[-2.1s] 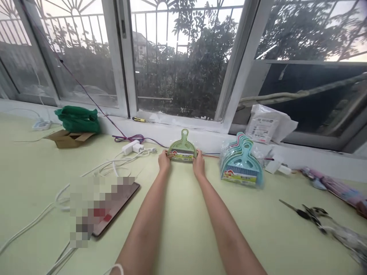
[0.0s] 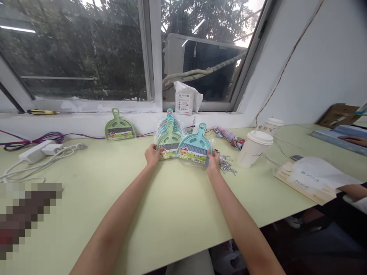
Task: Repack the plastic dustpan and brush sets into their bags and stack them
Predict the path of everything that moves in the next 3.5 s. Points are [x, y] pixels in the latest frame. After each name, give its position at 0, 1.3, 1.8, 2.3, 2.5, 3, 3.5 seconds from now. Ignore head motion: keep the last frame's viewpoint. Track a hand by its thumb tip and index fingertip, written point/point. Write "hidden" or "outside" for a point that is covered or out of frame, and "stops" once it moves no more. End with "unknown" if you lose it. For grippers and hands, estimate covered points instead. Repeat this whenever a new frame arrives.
light blue dustpan: [195, 147] [191, 147] [188, 147] [168, 154] [149, 155] [155, 159] [148, 166]
light blue hand brush: [196, 144] [192, 143] [189, 142] [168, 150] [147, 153] [152, 157] [145, 165]
yellow-green printed label card: [192, 155] [189, 156] [187, 156] [171, 163] [154, 163] [160, 165] [155, 170]
clear plastic bag: [195, 150] [191, 150] [189, 151] [170, 163] [149, 163] [152, 168] [144, 170]
left hand: [162, 147]/[159, 148] [173, 142]/[179, 135] [171, 133]/[174, 131] [158, 156]/[156, 153] [139, 161]/[135, 158] [142, 168]/[139, 163] [117, 168]/[124, 164]
right hand: [207, 150]/[209, 149] [204, 147]/[205, 146] [203, 146]/[203, 146] [187, 153]/[189, 150] [160, 161]/[161, 167] [160, 168]/[163, 167] [158, 172]/[158, 172]

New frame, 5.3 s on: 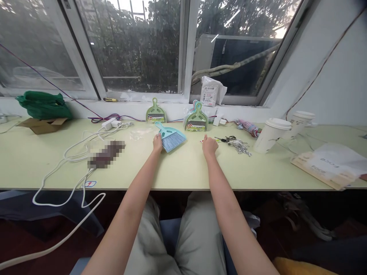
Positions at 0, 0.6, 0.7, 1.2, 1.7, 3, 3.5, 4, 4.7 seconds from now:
light blue dustpan: [170, 137] [182, 139] [170, 138] [172, 147] [187, 155] [181, 139] [172, 132] [178, 133] [176, 131]
light blue hand brush: [170, 137] [198, 135] [198, 136] [199, 154] [189, 154] [181, 138] [171, 131] [176, 131] [174, 129]
yellow-green printed label card: [209, 141] [214, 142] [214, 142] [214, 142] [214, 142] [214, 142] [201, 143] [184, 134] [181, 133]
left hand: [159, 133]/[163, 135] [169, 133]/[172, 136] [160, 134]/[163, 135] [161, 143]/[161, 144] [179, 146]/[179, 151] [178, 139]/[177, 133] [170, 135]/[168, 132] [179, 136]/[179, 134] [176, 135]/[174, 130]
right hand: [205, 134]/[204, 140] [199, 129]/[193, 131] [204, 128]/[198, 130] [192, 148]/[197, 147] [185, 145]/[187, 145] [187, 133]/[190, 132] [198, 141]/[201, 141] [179, 139]/[184, 132] [183, 134]/[192, 128]

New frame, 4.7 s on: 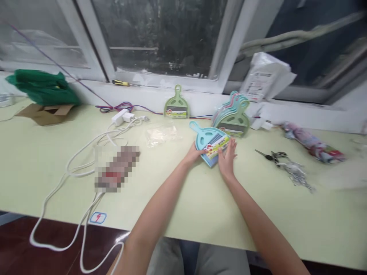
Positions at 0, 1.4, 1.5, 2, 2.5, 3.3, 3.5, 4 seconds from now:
light blue dustpan: [210, 143] [211, 146] [213, 145] [216, 146] [213, 154] [208, 152] [207, 154] [210, 146]
light blue hand brush: [208, 140] [210, 142] [211, 141] [213, 142] [210, 151] [205, 148] [205, 149] [208, 141]
yellow-green printed label card: [216, 146] [217, 150] [219, 149] [222, 149] [221, 154] [214, 153] [212, 153] [217, 147]
clear plastic bag: [162, 135] [162, 135] [162, 135] [181, 145] [174, 144] [178, 139] [191, 135] [190, 124]
left hand: [212, 152]/[207, 140] [183, 142]/[180, 134] [181, 145]/[181, 138] [187, 144]/[183, 141] [187, 147]/[185, 148] [193, 145]/[195, 145] [202, 147]/[204, 146] [191, 136]/[188, 132]
right hand: [219, 148]/[231, 139] [221, 153]/[224, 147] [222, 153]/[224, 147] [225, 152]/[228, 147] [226, 157]/[227, 151] [216, 157]/[217, 152] [213, 157]/[215, 153] [220, 152]/[221, 148]

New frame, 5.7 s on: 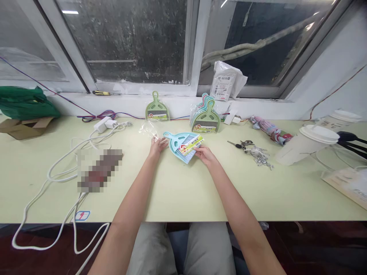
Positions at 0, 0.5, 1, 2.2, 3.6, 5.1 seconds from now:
light blue dustpan: [183, 146] [187, 143] [187, 140] [186, 135] [179, 140] [183, 139]
light blue hand brush: [181, 143] [185, 140] [185, 136] [183, 131] [177, 135] [180, 135]
clear plastic bag: [151, 130] [166, 134] [171, 132] [176, 125] [174, 136] [177, 135]
left hand: [160, 137]/[157, 133] [162, 135]/[165, 136] [175, 145]/[172, 135] [180, 141]/[182, 139] [181, 141]/[182, 142] [184, 149]/[191, 138]
right hand: [193, 149]/[194, 144] [195, 147]/[197, 143] [194, 146]/[197, 143] [193, 142]/[195, 138] [185, 147]/[187, 142] [189, 145]/[191, 140]

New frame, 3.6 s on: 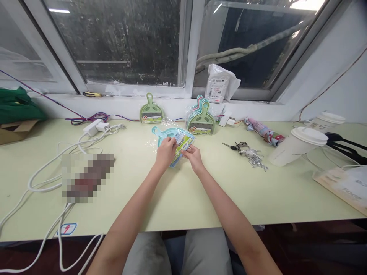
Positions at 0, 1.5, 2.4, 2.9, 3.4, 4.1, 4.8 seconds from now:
light blue dustpan: [174, 144] [178, 142] [177, 144] [183, 138] [191, 136] [185, 137] [175, 136]
light blue hand brush: [171, 138] [175, 138] [175, 139] [180, 133] [189, 132] [184, 133] [173, 132]
yellow-green printed label card: [182, 147] [189, 142] [184, 143] [191, 138] [193, 142] [189, 143] [177, 144]
clear plastic bag: [169, 139] [172, 138] [169, 139] [179, 133] [190, 133] [186, 141] [176, 140]
left hand: [176, 145]/[177, 145] [180, 152]/[186, 141] [180, 145]/[184, 137] [187, 145]/[195, 135] [182, 142]/[177, 140] [179, 143]/[177, 141] [168, 145]/[166, 141]
right hand: [180, 150]/[182, 146] [184, 149]/[186, 143] [181, 149]/[183, 144] [189, 146]/[191, 141] [195, 144]/[196, 141] [191, 145]/[194, 141] [178, 149]/[183, 146]

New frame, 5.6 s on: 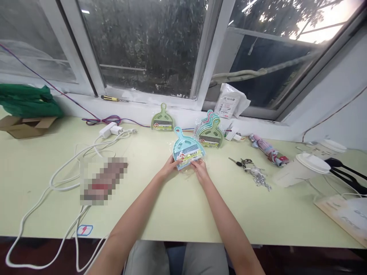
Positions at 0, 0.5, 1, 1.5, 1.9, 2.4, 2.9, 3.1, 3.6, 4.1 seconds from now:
light blue dustpan: [187, 150] [183, 149] [178, 150] [182, 154] [184, 155] [176, 147] [162, 124] [160, 122] [163, 122] [163, 122]
light blue hand brush: [185, 147] [182, 145] [177, 146] [182, 151] [185, 151] [177, 144] [162, 122] [160, 120] [163, 119] [163, 119]
yellow-green printed label card: [189, 158] [185, 156] [179, 156] [182, 161] [184, 161] [175, 155] [162, 132] [159, 128] [164, 128] [164, 128]
clear plastic bag: [187, 154] [183, 152] [179, 154] [182, 157] [184, 157] [176, 150] [162, 126] [160, 124] [163, 123] [163, 123]
left hand: [182, 161]/[181, 154] [177, 158]/[174, 152] [172, 157]/[171, 153] [175, 161]/[175, 158] [176, 160]/[171, 151] [165, 155]/[166, 152] [152, 132]/[146, 126] [152, 128]/[142, 122] [153, 134]/[143, 129] [187, 160]/[187, 158]
right hand: [190, 160]/[193, 158] [190, 160]/[191, 161] [189, 168]/[192, 153] [198, 159]/[195, 159] [197, 161]/[207, 153] [189, 156]/[191, 152] [174, 133]/[175, 126] [171, 129]/[175, 120] [162, 144]/[162, 131] [214, 151]/[217, 143]

